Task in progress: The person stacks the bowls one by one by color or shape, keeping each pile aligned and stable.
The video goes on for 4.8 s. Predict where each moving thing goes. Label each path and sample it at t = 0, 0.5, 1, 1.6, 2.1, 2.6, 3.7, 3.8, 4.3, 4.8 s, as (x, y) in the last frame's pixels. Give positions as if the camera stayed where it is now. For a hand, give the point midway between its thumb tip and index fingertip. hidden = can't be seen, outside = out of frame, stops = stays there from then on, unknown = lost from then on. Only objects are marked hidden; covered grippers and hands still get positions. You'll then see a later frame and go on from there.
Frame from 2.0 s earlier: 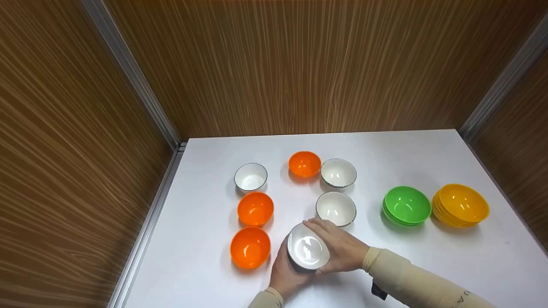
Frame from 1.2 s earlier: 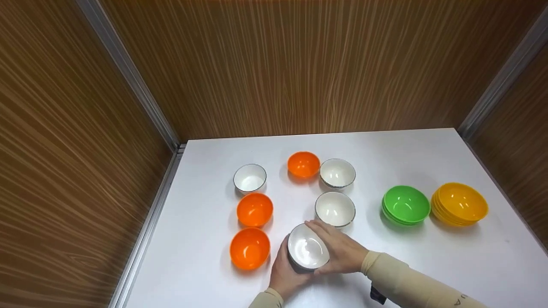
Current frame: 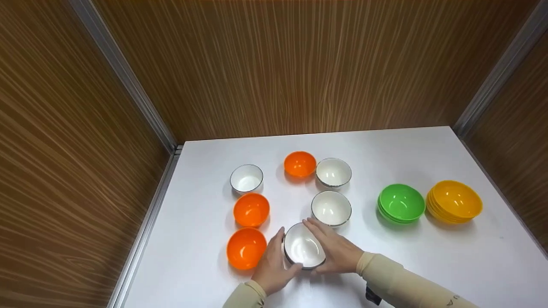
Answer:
white bowl with dark rim: (247, 180) (247, 180) (247, 180) (247, 180) (246, 177) (247, 177) (233, 172) (231, 170) (231, 168) (249, 170)
left hand: (297, 241) (260, 198) (233, 187) (234, 187) (237, 183) (241, 187) (228, 183) (226, 181) (224, 178) (237, 176)
right hand: (313, 245) (314, 245) (314, 245) (315, 245) (315, 245) (316, 245) (316, 245) (316, 244) (322, 227) (327, 207)

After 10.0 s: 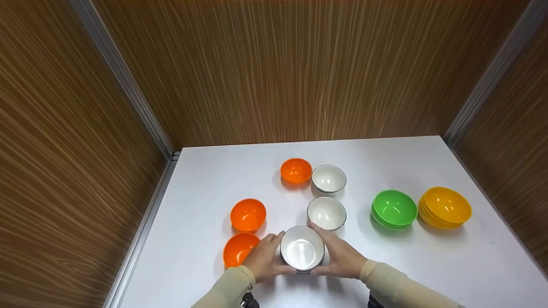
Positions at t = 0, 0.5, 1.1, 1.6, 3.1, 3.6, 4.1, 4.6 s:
small white ribbed bowl: (327, 214) (327, 214) (327, 214) (327, 214) (322, 212) (313, 211) (304, 208) (303, 208)
left hand: (295, 248) (296, 247) (295, 247) (289, 225) (298, 198) (296, 201) stops

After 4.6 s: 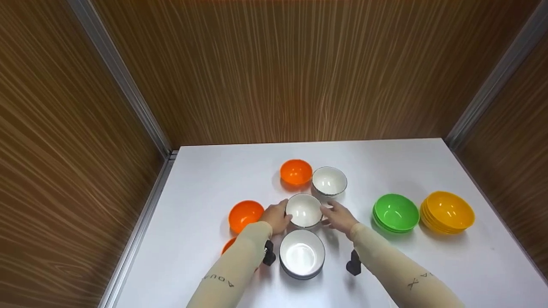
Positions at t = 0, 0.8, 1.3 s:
right hand: (328, 202) (349, 188) (349, 186)

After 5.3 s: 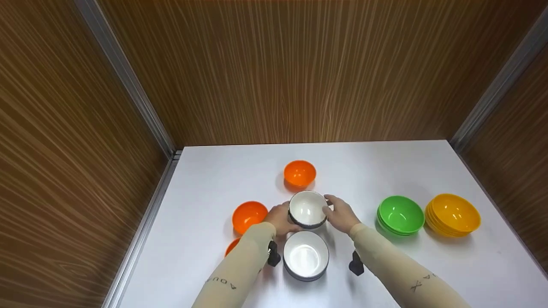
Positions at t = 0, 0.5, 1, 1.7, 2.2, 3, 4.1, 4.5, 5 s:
small white ribbed bowl: (307, 225) (308, 226) (306, 226) (308, 226) (331, 228) (349, 232) stops
small white ribbed bowl: (308, 209) (308, 209) (307, 209) (311, 209) (335, 211) (351, 214) stops
left hand: (304, 215) (281, 206) (247, 222) (239, 226) (240, 228) (238, 232) (243, 240) (250, 248) (251, 253)
right hand: (329, 199) (325, 206) (317, 206) (321, 207) (344, 211) (360, 217) (351, 209) (344, 193) (336, 180)

